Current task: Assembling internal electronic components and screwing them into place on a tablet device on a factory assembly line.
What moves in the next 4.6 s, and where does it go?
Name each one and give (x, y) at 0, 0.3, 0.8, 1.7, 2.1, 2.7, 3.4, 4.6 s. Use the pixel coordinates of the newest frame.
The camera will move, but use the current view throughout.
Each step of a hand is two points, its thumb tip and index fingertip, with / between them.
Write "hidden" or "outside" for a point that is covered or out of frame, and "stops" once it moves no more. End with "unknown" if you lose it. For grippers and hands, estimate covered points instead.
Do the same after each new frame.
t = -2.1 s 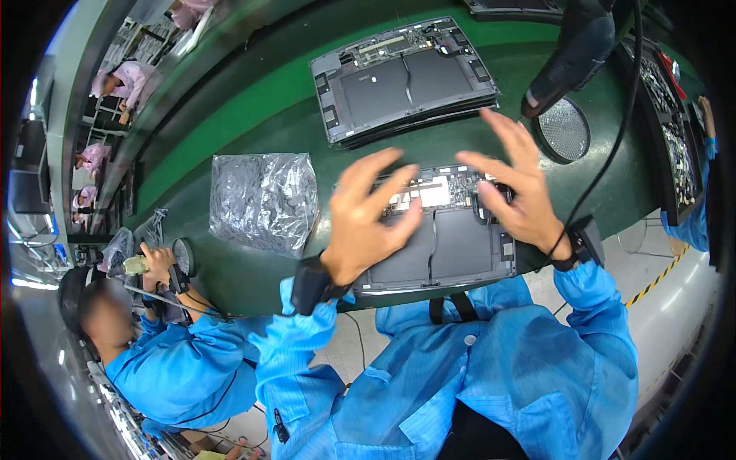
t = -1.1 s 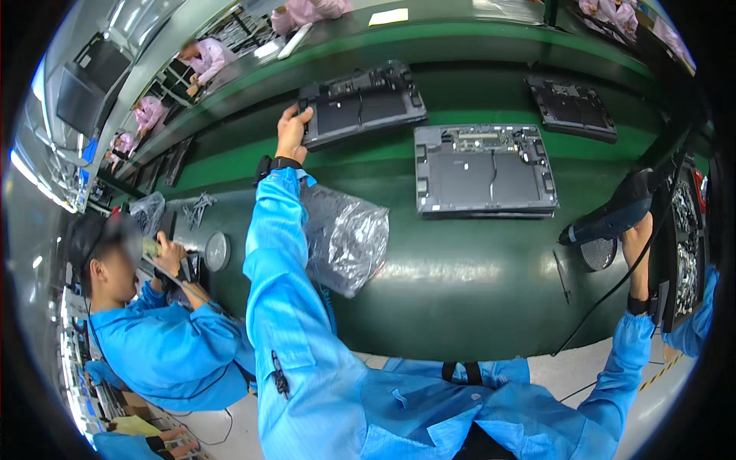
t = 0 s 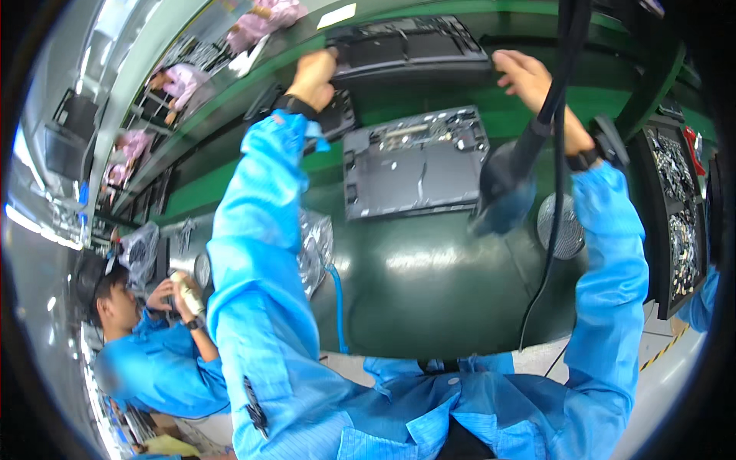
open tablet chassis: (405, 46) (330, 218) (424, 282) (416, 293) stops
black electric screwdriver: (506, 184) (506, 184) (506, 184) (506, 184) (506, 184) (506, 184) (506, 184) (647, 188)
small black cable component: hidden hidden hidden (338, 220) (428, 268) (466, 270) (459, 268) hidden
left hand: (337, 51)/(341, 50) (243, 238)/(246, 222) (328, 274)/(324, 262) (333, 231)/(333, 219) (417, 270)/(419, 260) (443, 302)/(450, 274) (444, 301)/(452, 268) (434, 302)/(447, 268)
right hand: (500, 59)/(496, 65) (519, 296)/(527, 250) (502, 312)/(510, 273) (496, 273)/(488, 264) (438, 275)/(432, 262) (478, 280)/(472, 270) (476, 279)/(468, 266) (629, 172)/(623, 174)

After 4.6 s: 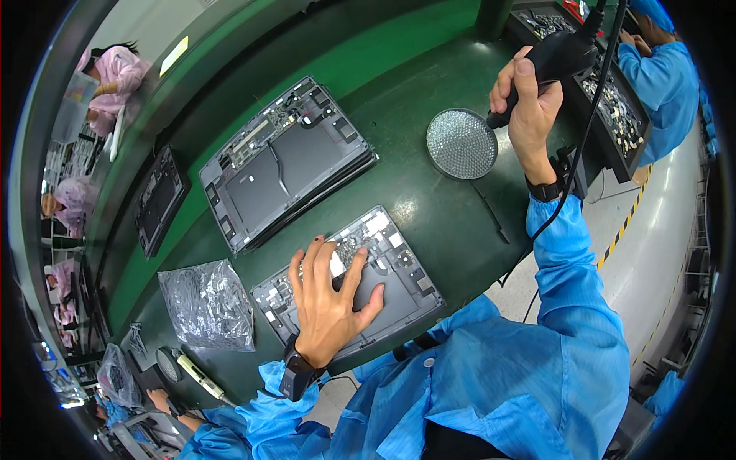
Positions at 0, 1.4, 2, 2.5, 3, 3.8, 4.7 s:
black electric screwdriver: (550, 64) (539, 68) (542, 70) (382, 166) (361, 177) (355, 182) (534, 62)
left hand: (373, 289)/(364, 252) (377, 289)/(366, 253) (376, 289)/(368, 253) (385, 280)/(371, 245) (387, 283)/(373, 248) (389, 280)/(372, 246) (374, 288)/(366, 252)
right hand: (519, 58)/(514, 65) (508, 61)/(506, 67) (502, 64)/(503, 71) (334, 197)/(324, 173) (325, 206)/(315, 185) (317, 213)/(320, 200) (502, 55)/(494, 58)

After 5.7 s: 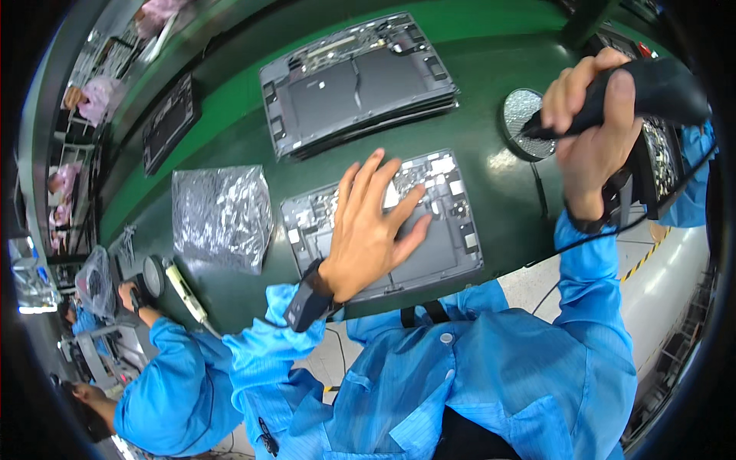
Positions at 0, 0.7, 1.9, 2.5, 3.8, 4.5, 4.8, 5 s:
black electric screwdriver: (621, 98) (502, 107) (502, 113) (530, 54) stops
small black cable component: hidden hidden hidden (399, 153) (399, 170) (387, 168) stops
left hand: (419, 220)/(421, 188) (430, 188)/(413, 183) (431, 188)/(417, 173) (402, 162)/(397, 155) (401, 195)/(395, 175) (391, 203)/(383, 175) stops
right hand: (615, 73)/(590, 52) (456, 108)/(452, 113) (460, 103)/(456, 89) (414, 149)/(404, 136) (412, 171)/(411, 162) (398, 165)/(396, 160) stops

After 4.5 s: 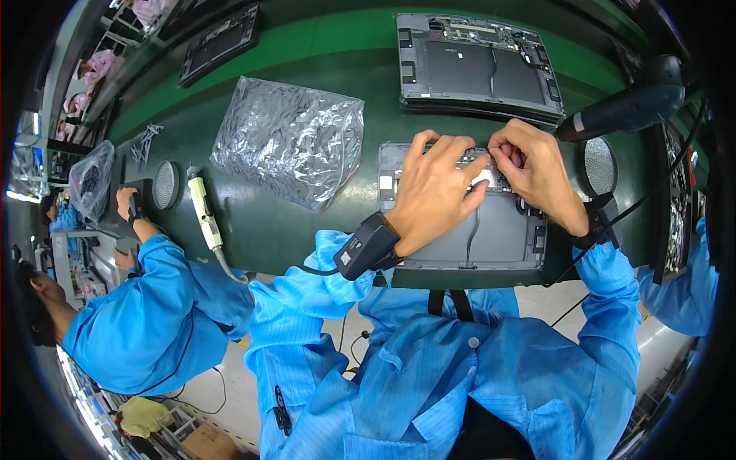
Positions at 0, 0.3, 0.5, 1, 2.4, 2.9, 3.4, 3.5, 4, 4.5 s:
thin black pry stick: hidden hidden hidden hidden hidden hidden hidden hidden (579, 220) (515, 129)
right hand: (499, 154)/(500, 149) (497, 153)/(499, 148) (498, 153)/(498, 149) (494, 148)/(498, 145) (497, 155)/(499, 143) (498, 145)/(502, 142) (491, 145)/(498, 141) (505, 152)/(510, 149) (585, 233)/(592, 229) (514, 136)/(511, 128)

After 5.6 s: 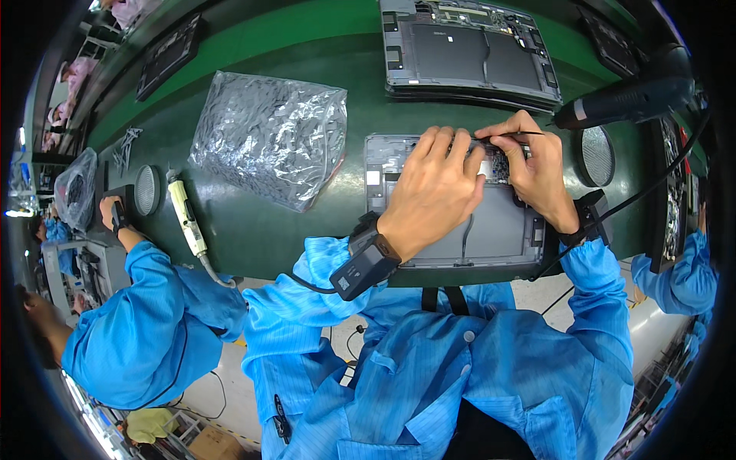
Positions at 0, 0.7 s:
thin black pry stick: (512, 135) (584, 175)
right hand: (498, 134)/(492, 132) (514, 178)/(521, 158)

